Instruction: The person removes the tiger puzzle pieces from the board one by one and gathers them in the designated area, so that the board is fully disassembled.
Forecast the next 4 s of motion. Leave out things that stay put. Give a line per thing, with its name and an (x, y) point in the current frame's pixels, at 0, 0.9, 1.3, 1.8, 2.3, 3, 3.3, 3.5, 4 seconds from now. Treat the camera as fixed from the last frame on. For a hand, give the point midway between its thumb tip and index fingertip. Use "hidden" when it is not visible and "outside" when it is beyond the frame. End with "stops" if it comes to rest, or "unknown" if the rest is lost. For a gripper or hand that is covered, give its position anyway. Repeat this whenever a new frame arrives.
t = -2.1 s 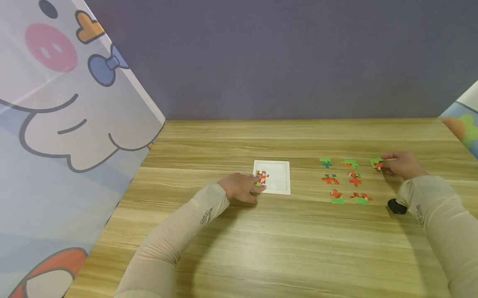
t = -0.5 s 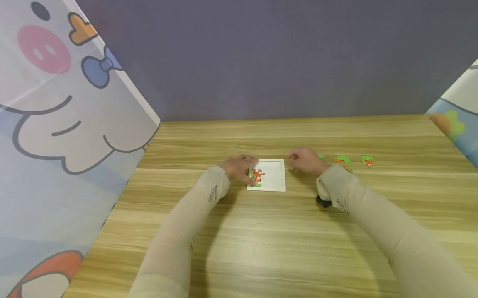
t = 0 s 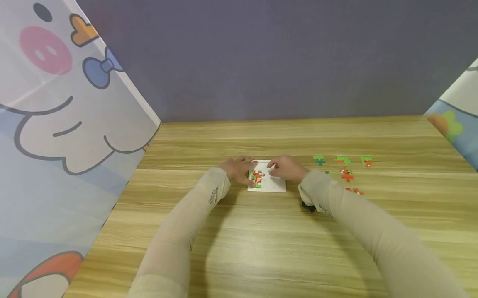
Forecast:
orange and white edge puzzle piece: (258, 175) (258, 175) (258, 175) (258, 175) (260, 173) (288, 171) (312, 171) (319, 169) (346, 171)
right hand: (270, 173) (261, 178) (261, 177) (260, 176) (262, 176) (291, 172) (315, 170) (324, 169) (352, 168)

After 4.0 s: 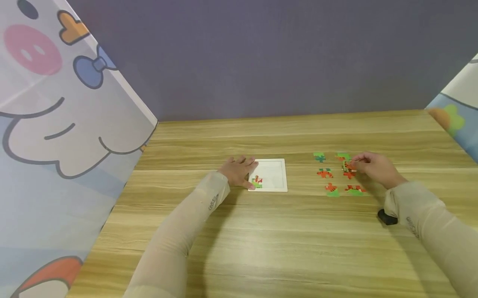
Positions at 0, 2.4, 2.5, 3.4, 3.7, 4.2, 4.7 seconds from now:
orange and white edge puzzle piece: (349, 166) (377, 173) stops
right hand: (355, 163) (390, 173) (387, 170) (315, 165) (292, 168) (262, 180) (260, 184)

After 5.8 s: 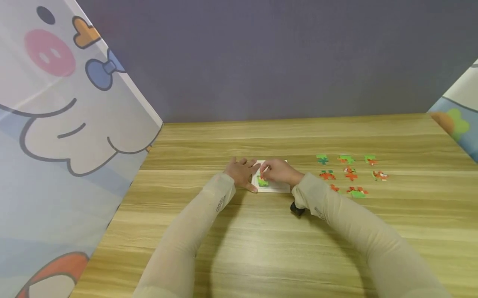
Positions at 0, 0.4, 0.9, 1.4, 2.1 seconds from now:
lime green and red corner puzzle piece: (263, 180) (281, 179) (316, 180) (357, 185) (380, 192)
right hand: (263, 176) (281, 174) (319, 173) (363, 178) (386, 184)

